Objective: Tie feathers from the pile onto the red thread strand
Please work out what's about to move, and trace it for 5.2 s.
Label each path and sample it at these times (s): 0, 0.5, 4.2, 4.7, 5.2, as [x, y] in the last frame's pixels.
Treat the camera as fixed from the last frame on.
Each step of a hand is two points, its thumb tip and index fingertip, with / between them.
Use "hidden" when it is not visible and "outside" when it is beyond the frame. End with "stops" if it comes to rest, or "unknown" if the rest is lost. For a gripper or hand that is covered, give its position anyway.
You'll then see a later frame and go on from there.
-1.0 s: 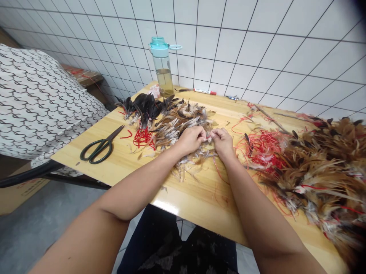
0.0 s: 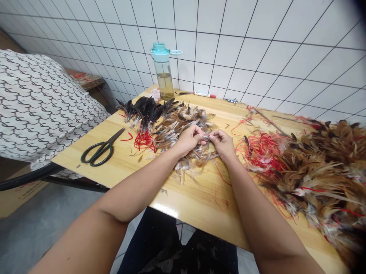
brown feather bundle: [206, 137] [207, 134] [225, 122] [276, 123] outside
left hand: [204, 134]/[202, 134] [203, 136]/[203, 136] [199, 142]/[201, 130] [199, 134]/[201, 133] [193, 148]/[200, 147]
right hand: [209, 136]/[209, 136] [209, 135]/[207, 138] [218, 129]/[219, 135] unknown

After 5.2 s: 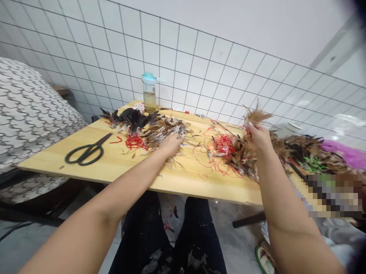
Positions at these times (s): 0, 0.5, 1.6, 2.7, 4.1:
brown feather bundle: [256, 117] [263, 144] hidden hidden hidden
left hand: [178, 144]/[183, 144] [177, 142]/[179, 139] [176, 139]/[185, 131] [190, 144]/[189, 144] [191, 140]/[189, 140]
right hand: [246, 121]/[249, 129] [258, 146]/[261, 153] [201, 144]/[200, 146] [191, 145]/[192, 149] [191, 144]/[190, 148]

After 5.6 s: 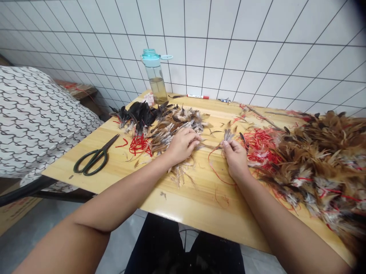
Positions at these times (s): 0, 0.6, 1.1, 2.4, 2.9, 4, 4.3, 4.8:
small brown and grey feather bundle: [228, 136] [227, 135] [216, 140] [208, 148] [240, 131] [245, 129] [242, 130] [218, 138]
left hand: [197, 141]/[200, 140] [202, 143]/[201, 146] [196, 149]/[196, 150] [197, 145]/[199, 145] [206, 144]/[208, 143] [235, 168]/[234, 169] [226, 152]/[228, 156] [208, 146]/[208, 148]
right hand: [223, 141]/[220, 145] [225, 142]/[222, 145] [217, 145]/[214, 151] [207, 155]/[210, 159] [235, 137]/[233, 140] [241, 137]/[238, 140] [240, 137]/[236, 140] [218, 146]/[216, 150]

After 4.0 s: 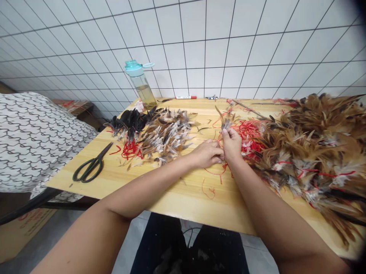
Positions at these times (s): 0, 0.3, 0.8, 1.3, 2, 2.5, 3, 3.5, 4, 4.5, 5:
small brown and grey feather bundle: [226, 123] [224, 123] [202, 134] [198, 137] [206, 130] [202, 132] [199, 135] [204, 130] [206, 131] [200, 134] [203, 132]
left hand: [221, 160]/[221, 161] [210, 146]/[212, 149] [192, 142]/[193, 144] [195, 143]/[194, 145] [188, 145]/[187, 144] [193, 142]/[193, 143] [195, 142]/[195, 143] [189, 138]/[187, 137] [192, 136]/[193, 138] [195, 139]/[195, 138] [189, 133]/[192, 129]
right hand: [223, 130]/[221, 133] [222, 130]/[220, 133] [203, 141]/[202, 146] [197, 146]/[198, 150] [203, 140]/[206, 145] [202, 142]/[204, 148] [198, 146]/[201, 150] [202, 140]/[206, 146] [203, 140]/[206, 146] [197, 144]/[204, 149] [198, 142]/[205, 146]

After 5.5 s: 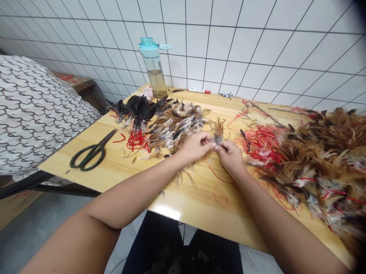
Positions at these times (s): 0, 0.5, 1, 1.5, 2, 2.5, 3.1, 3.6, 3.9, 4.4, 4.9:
left hand: [213, 145]/[211, 146] [213, 144]/[204, 146] [197, 132]/[198, 132] [202, 141]/[202, 142] [204, 144]/[205, 147] [204, 144]/[205, 147] [206, 145]/[204, 148] [198, 137]/[198, 138] [203, 141]/[202, 142] [207, 142]/[209, 145] [210, 143]/[209, 145]
right hand: [215, 146]/[218, 151] [212, 148]/[211, 152] [217, 144]/[218, 150] [218, 143]/[219, 149] [219, 143]/[219, 148] [217, 144]/[218, 149] [210, 150]/[211, 154] [218, 143]/[220, 150] [217, 144]/[219, 150] [217, 144]/[220, 151] [213, 146]/[214, 152]

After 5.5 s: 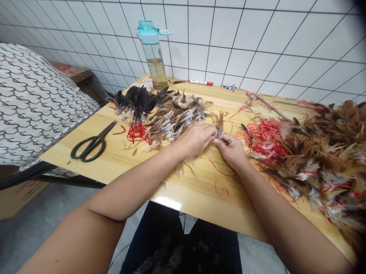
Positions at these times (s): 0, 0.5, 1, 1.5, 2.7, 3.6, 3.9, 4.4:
small brown and grey feather bundle: [219, 127] [221, 126] [220, 127] [217, 125] [219, 124] [217, 126] [220, 125] [226, 123]
left hand: [213, 136]/[213, 138] [213, 136]/[213, 138] [217, 138]/[213, 139] [218, 135]/[210, 137] [200, 141]/[203, 141] [205, 134]/[208, 137] [211, 131]/[209, 137] [203, 125]/[207, 123]
right hand: [214, 140]/[217, 145] [217, 139]/[221, 144] [215, 140]/[215, 145] [213, 140]/[212, 142] [216, 137]/[216, 143] [215, 139]/[217, 145] [215, 137]/[218, 143] [220, 133]/[221, 138]

